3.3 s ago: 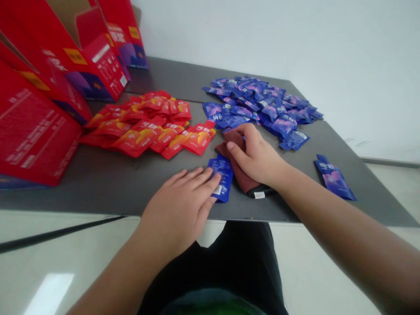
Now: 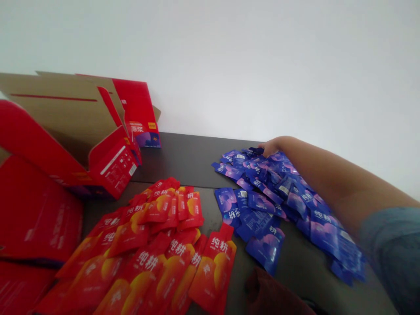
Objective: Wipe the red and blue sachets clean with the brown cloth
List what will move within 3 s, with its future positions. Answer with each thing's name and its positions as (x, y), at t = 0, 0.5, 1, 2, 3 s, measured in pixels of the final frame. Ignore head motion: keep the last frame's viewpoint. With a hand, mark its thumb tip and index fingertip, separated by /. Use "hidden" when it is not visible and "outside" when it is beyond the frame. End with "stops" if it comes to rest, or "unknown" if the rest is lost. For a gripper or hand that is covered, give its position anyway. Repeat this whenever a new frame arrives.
blue sachet: (260, 151) (257, 145) (276, 147) outside (121, 294)
right hand: (257, 150)/(259, 148) (256, 153)/(257, 150) (278, 151)/(273, 147) unknown

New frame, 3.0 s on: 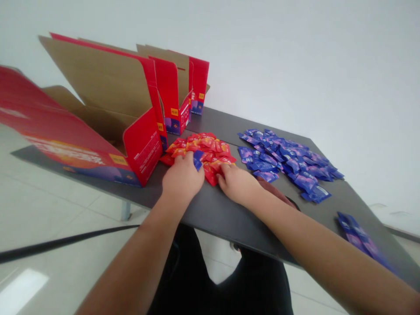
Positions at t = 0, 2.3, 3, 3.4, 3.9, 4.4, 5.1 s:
brown cloth: (274, 191) (274, 191) (280, 201) (275, 221) (273, 227) (272, 221) (268, 223)
blue sachet: (198, 160) (223, 185) (250, 210) (250, 212) (250, 214) (248, 214) (246, 212)
left hand: (201, 164)/(193, 155) (228, 184)/(229, 173) (258, 210)/(243, 175) (252, 233)/(248, 181) (250, 236)/(249, 180) (252, 222)/(247, 186) (250, 222)/(247, 187)
right hand: (219, 174)/(220, 172) (329, 260)/(318, 229) (277, 212)/(281, 204) (267, 211)/(256, 203) (254, 208)/(245, 207) (260, 204)/(252, 194) (257, 201)/(250, 200)

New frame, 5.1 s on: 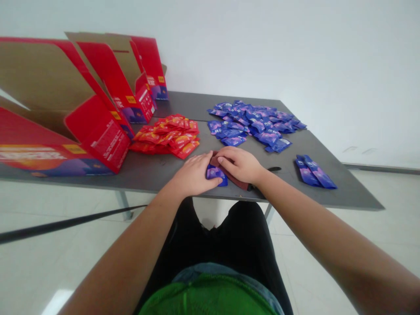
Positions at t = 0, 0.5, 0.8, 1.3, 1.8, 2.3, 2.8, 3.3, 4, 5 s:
brown cloth: (233, 176) (236, 179) (236, 177) (229, 178) (232, 191) (236, 179) (238, 188) (238, 169) (237, 174) (234, 177)
left hand: (219, 179)/(214, 153) (219, 172)/(216, 156) (222, 181)/(211, 149) (223, 187)/(211, 149) (223, 186)/(211, 151) (223, 186)/(213, 153) (223, 188)/(214, 155) stops
right hand: (219, 159)/(215, 161) (220, 159)/(215, 161) (221, 161)/(216, 159) (219, 169)/(215, 149) (215, 176)/(212, 174) (224, 160)/(221, 153) (219, 179)/(214, 179) (223, 155)/(220, 155) (219, 166)/(218, 166) (218, 170)/(216, 171)

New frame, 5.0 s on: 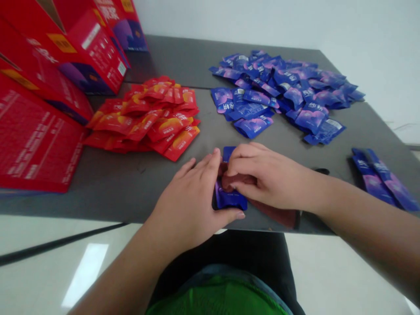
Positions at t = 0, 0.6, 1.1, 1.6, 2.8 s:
brown cloth: (266, 208) (274, 171) (271, 224) (268, 216) (264, 181)
blue sachet: (228, 186) (235, 169) (230, 174) (230, 186) (232, 191)
left hand: (239, 213)/(220, 154) (221, 179)/(232, 152) (243, 225)/(232, 151) (243, 206)/(232, 156) (235, 229)/(227, 155)
right hand: (233, 184)/(230, 186) (262, 132)/(264, 133) (244, 209)/(236, 207) (235, 191)/(232, 191) (243, 157)/(243, 154)

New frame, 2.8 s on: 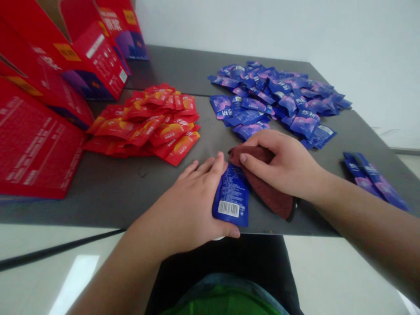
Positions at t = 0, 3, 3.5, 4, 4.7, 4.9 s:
brown cloth: (264, 184) hidden hidden (249, 135) hidden hidden
blue sachet: (232, 194) hidden hidden (388, 178) stops
blue sachet: hidden hidden (252, 67) (264, 29) (264, 124) (243, 139)
right hand: (243, 161)/(243, 158) (262, 60)/(270, 50) (246, 66)/(248, 64) (269, 39)/(267, 38) (271, 92)/(247, 118) (282, 151)/(241, 129)

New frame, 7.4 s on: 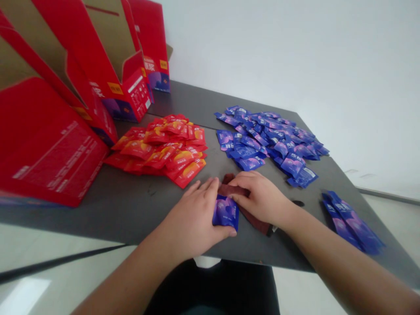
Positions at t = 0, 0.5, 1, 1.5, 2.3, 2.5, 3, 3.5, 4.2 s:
brown cloth: (249, 210) (231, 222) (234, 203) (233, 205) (237, 214) (231, 219) (241, 195) (244, 228) (263, 215)
blue sachet: (226, 210) (225, 203) (225, 211) (225, 206) (225, 197) (227, 194) (226, 207) (226, 198) (232, 206)
left hand: (232, 229)/(223, 182) (232, 230)/(222, 179) (234, 229)/(222, 181) (236, 229)/(222, 180) (231, 227)/(222, 178) (226, 224)/(223, 180) (228, 225)/(223, 182) (226, 224)/(221, 181) (243, 234)/(235, 191)
right hand: (230, 195)/(227, 195) (230, 222)/(217, 216) (230, 194)/(222, 180) (234, 208)/(227, 195) (231, 222)/(220, 207) (224, 226)/(217, 220) (227, 194)/(225, 194) (233, 228)/(222, 227) (244, 184)/(236, 178)

